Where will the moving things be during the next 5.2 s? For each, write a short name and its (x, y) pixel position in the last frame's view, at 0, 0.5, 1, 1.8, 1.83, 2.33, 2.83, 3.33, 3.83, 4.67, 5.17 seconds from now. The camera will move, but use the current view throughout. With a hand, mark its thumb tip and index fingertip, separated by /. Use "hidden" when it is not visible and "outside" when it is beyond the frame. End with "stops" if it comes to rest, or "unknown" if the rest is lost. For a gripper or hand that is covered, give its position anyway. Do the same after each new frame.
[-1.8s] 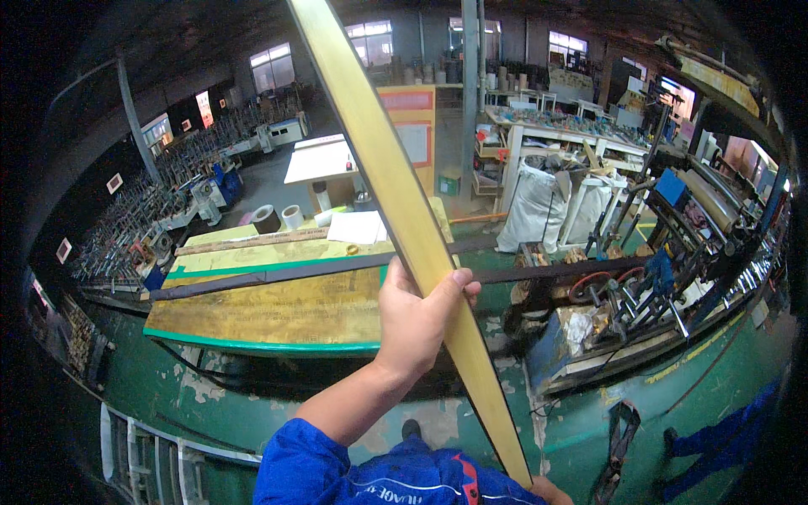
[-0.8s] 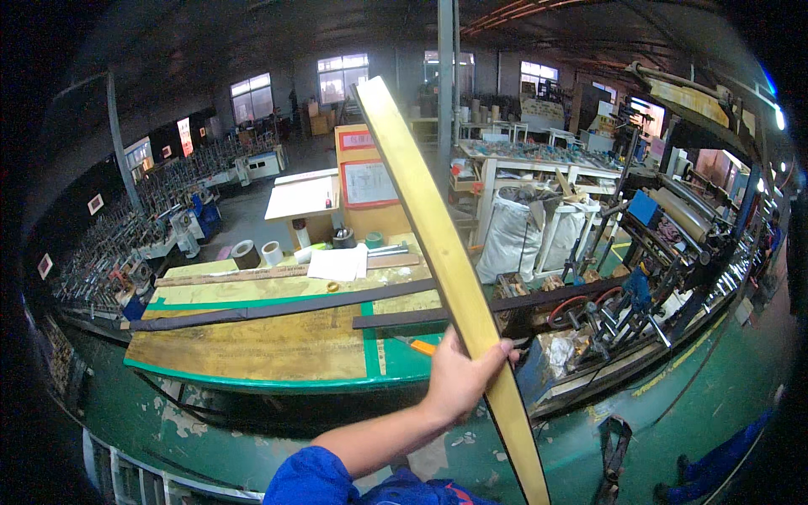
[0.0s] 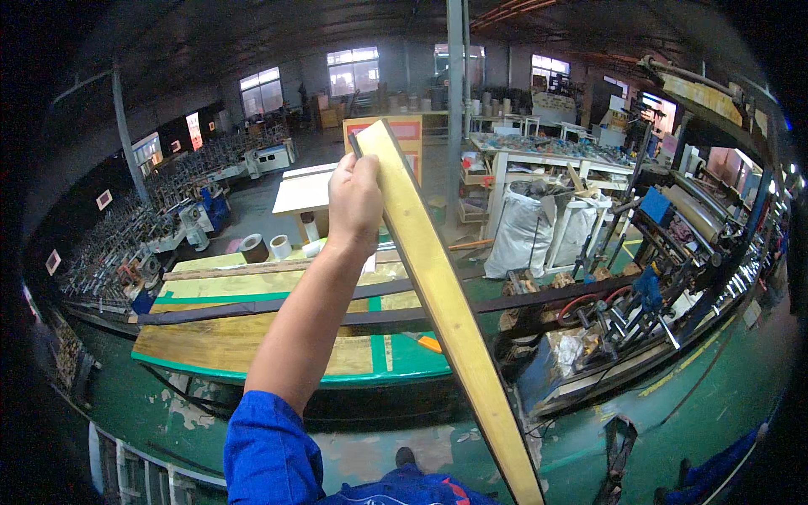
long gold and dark brown moulding strip: (465, 347) (418, 354) (412, 358) (293, 351) (280, 348) (229, 378) (258, 369) (348, 375) stops
long gold and dark brown moulding strip: (499, 304) (499, 304) (499, 304) (499, 304) (499, 304) (499, 304) (499, 304) (410, 349) (463, 330) (456, 337) (470, 333)
orange utility knife: (428, 342) (428, 342) (428, 342) (428, 342) (428, 342) (428, 342) (428, 342) (433, 351) (463, 401) (468, 415) (515, 371)
left hand: (370, 151)/(386, 155) (323, 158)/(340, 179) (318, 173)/(327, 188) (293, 354)/(320, 362) (278, 349)/(304, 357) (216, 365)/(222, 367) (225, 367)/(221, 372) (254, 339)/(259, 329) (332, 342)/(335, 330) (346, 354)/(342, 341) (398, 349)/(389, 336)
right hand: (557, 494)/(566, 490) (557, 504)/(565, 501) outside (415, 466)/(426, 449) (420, 470)/(428, 455) (439, 431)/(461, 422) (303, 367)/(308, 362) (440, 359)/(443, 346) (451, 407)/(458, 402) (457, 414)/(463, 417) (508, 367)/(505, 378)

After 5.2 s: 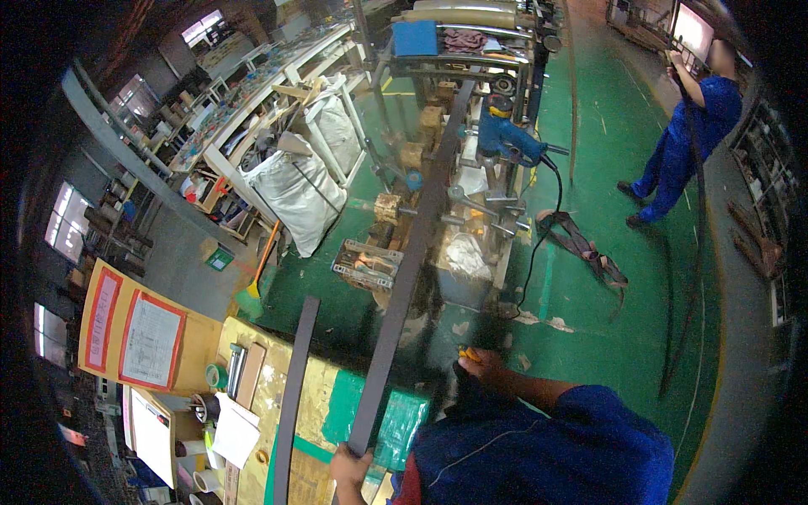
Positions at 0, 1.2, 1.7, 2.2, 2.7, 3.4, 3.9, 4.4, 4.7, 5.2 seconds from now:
long gold and dark brown moulding strip: (383, 360) (400, 434) (379, 402) (381, 396) (386, 401) (392, 416) (386, 426) (383, 441) (380, 451) (376, 467)
orange utility knife: (467, 355) (454, 333) (450, 301) (464, 248) (451, 204) (446, 189) (440, 207) (428, 226) (425, 241) (419, 270)
left hand: (371, 454)/(350, 453) (391, 467)/(376, 469) (373, 489)/(354, 488) (380, 469)/(359, 471) (382, 471)/(363, 473) (377, 499)/(363, 500) outside outside outside outside
right hand: (460, 364)/(466, 365) (456, 353)/(450, 345) (440, 308)/(441, 304) (455, 250)/(459, 253) (452, 213)/(457, 202) (460, 196)/(457, 188) (453, 212)/(451, 206) (439, 231)/(439, 224) (437, 245)/(436, 236) (434, 273)/(435, 262)

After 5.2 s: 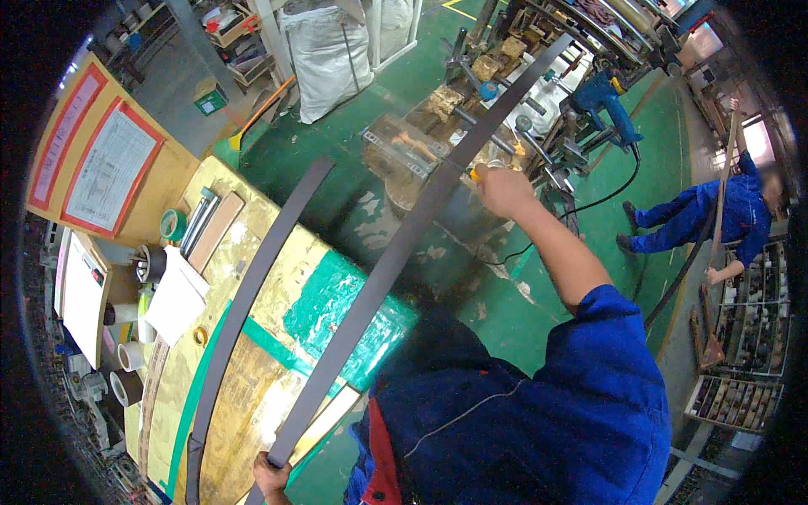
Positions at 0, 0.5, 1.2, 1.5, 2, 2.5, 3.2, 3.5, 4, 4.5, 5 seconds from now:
long gold and dark brown moulding strip: (324, 374) (314, 384) (313, 402) (299, 411) (273, 402) (273, 396) (377, 376) (424, 385) (303, 504) outside (307, 499)
orange utility knife: (473, 174) (457, 194) (423, 223) (421, 248) (474, 306) (347, 343) stops
left hand: (285, 464)/(271, 459) (276, 472)/(265, 469) (280, 492)/(266, 488) (267, 497)/(255, 492) (232, 498)/(223, 487) (226, 483)/(226, 477) (248, 491)/(241, 479) outside/(259, 500) outside outside outside
right hand: (484, 185)/(486, 175) (466, 204)/(471, 196) (442, 231)/(446, 226) (427, 260)/(433, 248) (473, 309)/(479, 300) (372, 321)/(364, 306) (550, 313)/(546, 288) (587, 297)/(581, 278) (555, 255)/(550, 263) (508, 384)/(505, 371) (503, 370)/(508, 361)

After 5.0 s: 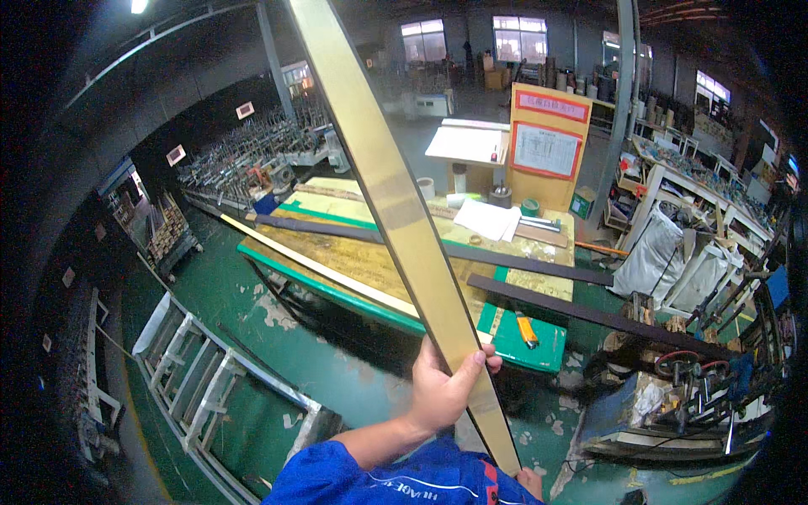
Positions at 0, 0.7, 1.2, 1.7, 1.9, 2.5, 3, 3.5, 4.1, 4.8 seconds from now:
long gold and dark brown moulding strip: (432, 284) (424, 270) (442, 266) (432, 312) (391, 307) (333, 268) (329, 269) (368, 287) (405, 300) (460, 330)
long gold and dark brown moulding strip: (631, 327) (631, 327) (631, 327) (631, 327) (631, 327) (631, 327) (631, 327) (631, 327) (631, 327) (617, 290)
orange utility knife: (525, 330) (525, 330) (525, 330) (525, 330) (525, 330) (525, 330) (525, 330) (525, 330) (525, 330) (517, 380)
left hand: (479, 353)/(467, 335) (462, 346)/(466, 338) (437, 367)/(509, 328) (456, 343)/(478, 334) (362, 276)/(391, 272) (325, 270)/(332, 270) (348, 273)/(337, 256) (353, 300)/(359, 281) (403, 278)/(410, 261) (455, 309)/(455, 297)
right hand: (511, 477)/(518, 480) (562, 403)/(573, 403) (526, 404)/(538, 401) (538, 476)/(550, 471) (574, 497)/(589, 491) (476, 354)/(492, 347) (408, 327)/(426, 314) (420, 322)/(437, 314) (480, 334)/(488, 349) (504, 389)/(509, 390)

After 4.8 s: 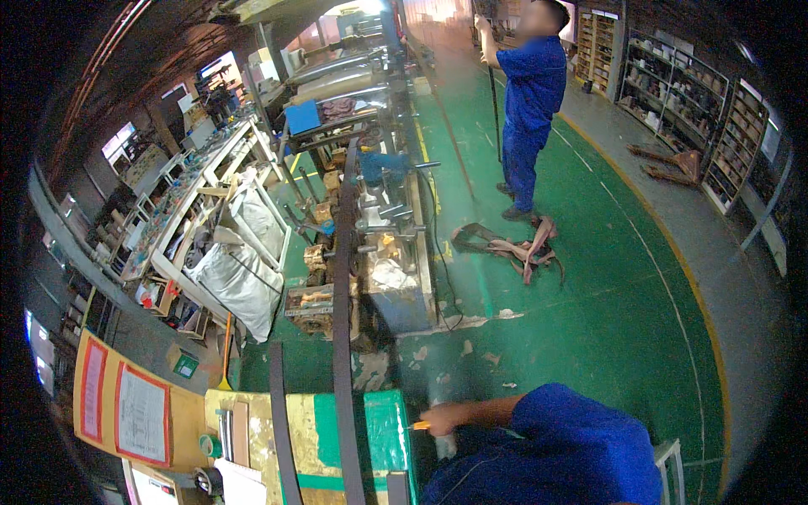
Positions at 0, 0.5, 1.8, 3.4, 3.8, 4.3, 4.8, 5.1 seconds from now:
long gold and dark brown moulding strip: (342, 366) (345, 395) (364, 402) (367, 391) (379, 408) (380, 421) (383, 437) (385, 449)
orange utility knife: (420, 425) (451, 403) (434, 382) (353, 218) (350, 205) (350, 219) (349, 235) (347, 245)
left hand: outside outside outside (393, 482)/(374, 490) (408, 502)/outside outside outside outside
right hand: (433, 432)/(430, 426) (453, 414)/(455, 404) (440, 395)/(441, 385) (361, 225)/(361, 220) (359, 208)/(357, 205) (363, 220)/(358, 218) (362, 236)/(360, 234) (360, 244)/(358, 244)

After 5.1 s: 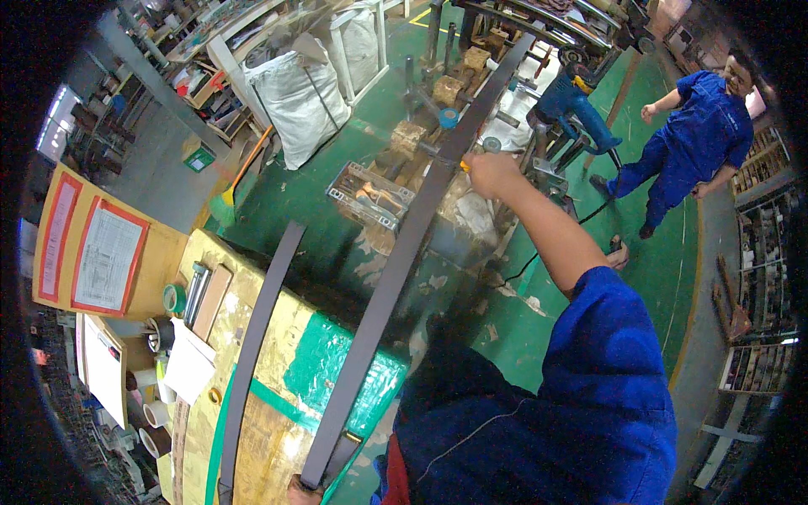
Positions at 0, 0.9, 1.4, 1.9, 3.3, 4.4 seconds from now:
long gold and dark brown moulding strip: (350, 376) (334, 404) (308, 412) (293, 414) (246, 470) (386, 453)
orange utility knife: (463, 165) (442, 212) (447, 268) (429, 285) (424, 371) (435, 466)
left hand: (319, 488)/(302, 479) outside outside (267, 496)/(258, 493) (261, 465)/(246, 454) outside
right hand: (478, 174)/(474, 169) (454, 224)/(450, 208) (452, 276)/(454, 268) (425, 288)/(434, 280) (420, 378)/(424, 365) (570, 353)/(558, 301)

